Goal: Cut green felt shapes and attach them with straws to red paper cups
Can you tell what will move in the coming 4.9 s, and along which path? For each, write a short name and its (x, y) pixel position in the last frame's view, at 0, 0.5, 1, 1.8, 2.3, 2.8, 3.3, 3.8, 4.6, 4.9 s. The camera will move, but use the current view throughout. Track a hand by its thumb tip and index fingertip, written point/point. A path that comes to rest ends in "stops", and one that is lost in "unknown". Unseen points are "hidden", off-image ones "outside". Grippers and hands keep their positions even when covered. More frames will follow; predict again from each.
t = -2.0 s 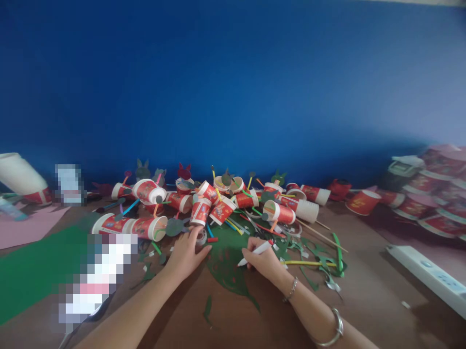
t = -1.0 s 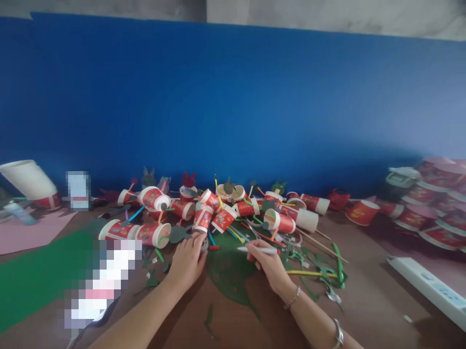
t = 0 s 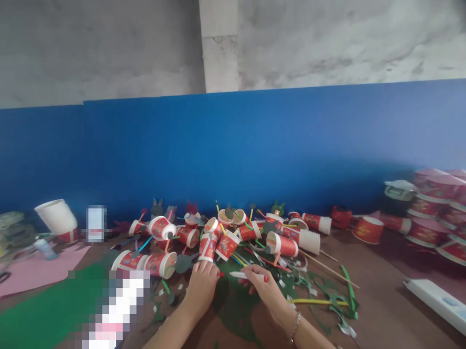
white marker with red ends: (249, 276) (241, 271) (240, 270) (239, 277) (240, 275) (239, 275) (240, 279) (228, 264) (220, 262) (220, 262)
black-handled scissors: hidden hidden hidden hidden hidden hidden hidden hidden (286, 305) (288, 332)
dark green felt sheet: (237, 302) (237, 302) (237, 302) (237, 302) (237, 302) (237, 302) (237, 302) (237, 302) (246, 293) (251, 290)
left hand: (215, 273)/(217, 276) (215, 275)/(219, 277) (221, 277)/(225, 279) (223, 278)/(224, 284) (224, 282)/(228, 277) (222, 273)/(223, 290) (227, 283)/(224, 292) (218, 270)/(216, 277) (237, 316)/(232, 298) (241, 336)/(236, 330)
right hand: (245, 270)/(242, 277) (236, 266)/(235, 273) (237, 261)/(235, 272) (237, 266)/(234, 277) (241, 260)/(238, 278) (240, 261)/(237, 275) (240, 265)/(237, 280) (260, 257)/(261, 259) (273, 300)/(276, 304) (282, 323)/(288, 345)

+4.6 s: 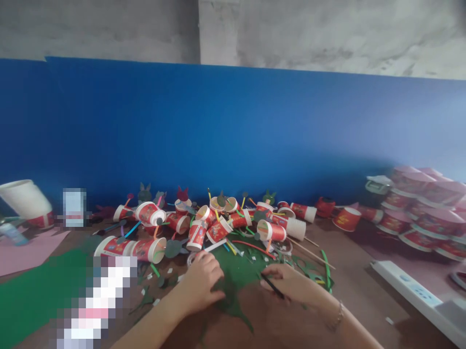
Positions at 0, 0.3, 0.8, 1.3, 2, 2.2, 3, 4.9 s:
black-handled scissors: (273, 286) (274, 309) (252, 303) (250, 301) (243, 292) (241, 290) (241, 287) hidden
dark green felt sheet: (237, 277) (241, 274) (241, 270) (240, 268) (240, 268) (240, 267) (240, 268) (237, 272)
left hand: (226, 296)/(222, 281) (229, 314)/(225, 309) (222, 303)/(225, 310) (222, 300)/(225, 305) (220, 301)/(225, 308) (219, 300)/(225, 307) (219, 299)/(223, 305) (222, 310)/(227, 304)
right hand: (261, 282)/(263, 285) (269, 303)/(272, 321) (249, 295)/(247, 312) (245, 296)/(246, 311) (239, 287)/(243, 302) (237, 285)/(242, 300) (235, 283)/(242, 296) unknown

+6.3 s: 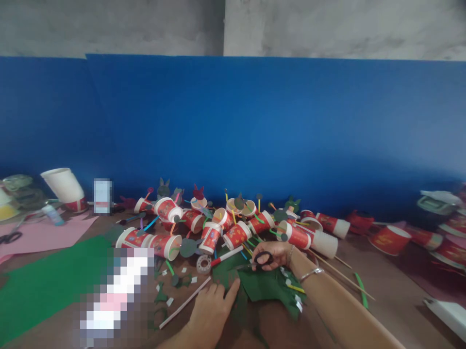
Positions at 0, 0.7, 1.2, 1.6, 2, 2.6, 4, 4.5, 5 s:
black-handled scissors: (258, 261) (247, 261) (245, 262) (256, 270) (264, 252) (259, 255) (251, 271) stops
dark green felt sheet: (261, 286) (261, 286) (264, 285) (282, 283) stops
green felt piece with red markings: (227, 281) (228, 282) (231, 283) (235, 284) (254, 270) (243, 260) (229, 251) stops
left hand: (222, 300)/(237, 281) (220, 297)/(237, 280) (222, 297)/(239, 281) (217, 286)/(236, 267) (230, 264)/(231, 245) (239, 255)/(236, 254) (238, 256)/(240, 256) (239, 257)/(241, 254) (238, 256)/(237, 252)
right hand: (256, 264)/(254, 268) (245, 264)/(244, 267) (242, 268)/(241, 268) (253, 277)/(247, 268) (251, 253)/(256, 245) (249, 254)/(256, 246) (241, 265)/(240, 273) (241, 267)/(242, 261) (242, 265)/(243, 265)

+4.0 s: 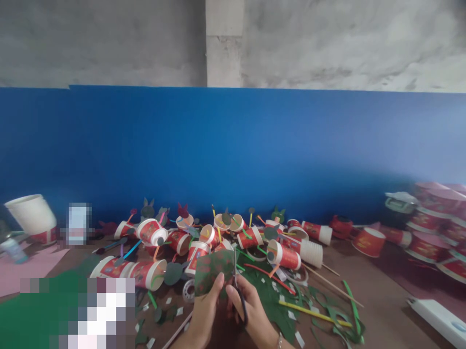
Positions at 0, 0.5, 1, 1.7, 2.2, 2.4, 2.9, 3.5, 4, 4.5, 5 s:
green felt piece with red markings: (216, 271) (218, 273) (217, 271) (214, 274) (212, 273) (210, 273) (205, 276) (204, 274) (204, 272) (205, 268) (204, 267)
left hand: (224, 275)/(228, 275) (225, 277)/(229, 273) (224, 276)/(225, 272) (224, 276)/(225, 276) (222, 274)/(221, 269) (221, 274)/(220, 272) (223, 275)/(223, 274) (221, 275)/(222, 274) (223, 276)/(223, 273) (222, 273)/(223, 265) (220, 273)/(221, 267)
right hand: (228, 286)/(229, 296) (227, 288)/(230, 281) (228, 286)/(231, 285) (228, 288)/(232, 287) (228, 285)/(232, 283) (227, 287)/(233, 283) (225, 291)/(228, 287) (225, 293)/(230, 287) (226, 291)/(230, 284) stops

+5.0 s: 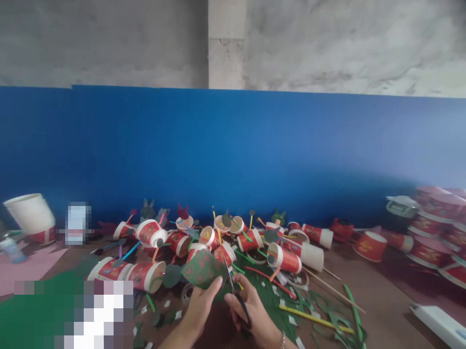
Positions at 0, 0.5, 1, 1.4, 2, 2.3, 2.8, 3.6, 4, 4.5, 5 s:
green felt piece with red markings: (204, 269) (207, 268) (208, 267) (210, 266) (213, 267) (214, 266) (214, 266) (216, 267) (218, 266) stops
left hand: (220, 276)/(221, 269) (221, 275)/(220, 266) (218, 273)/(217, 270) (221, 273)/(222, 273) (218, 272)/(221, 268) (220, 273)/(223, 266) (220, 272)/(223, 271) (222, 274)/(225, 275) (223, 274)/(227, 271) (222, 272)/(225, 271) (223, 273)/(221, 283)

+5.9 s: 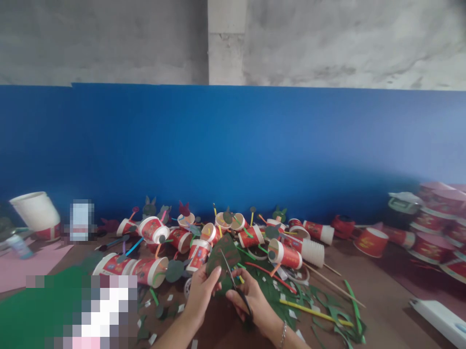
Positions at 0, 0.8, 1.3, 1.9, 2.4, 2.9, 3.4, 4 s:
green felt piece with red markings: (223, 262) (224, 264) (225, 264) (225, 265) (226, 265) (227, 266) (227, 266) (229, 270)
right hand: (227, 290)/(232, 280) (226, 294)/(230, 281) (225, 292)/(232, 280) (226, 294)/(229, 275) stops

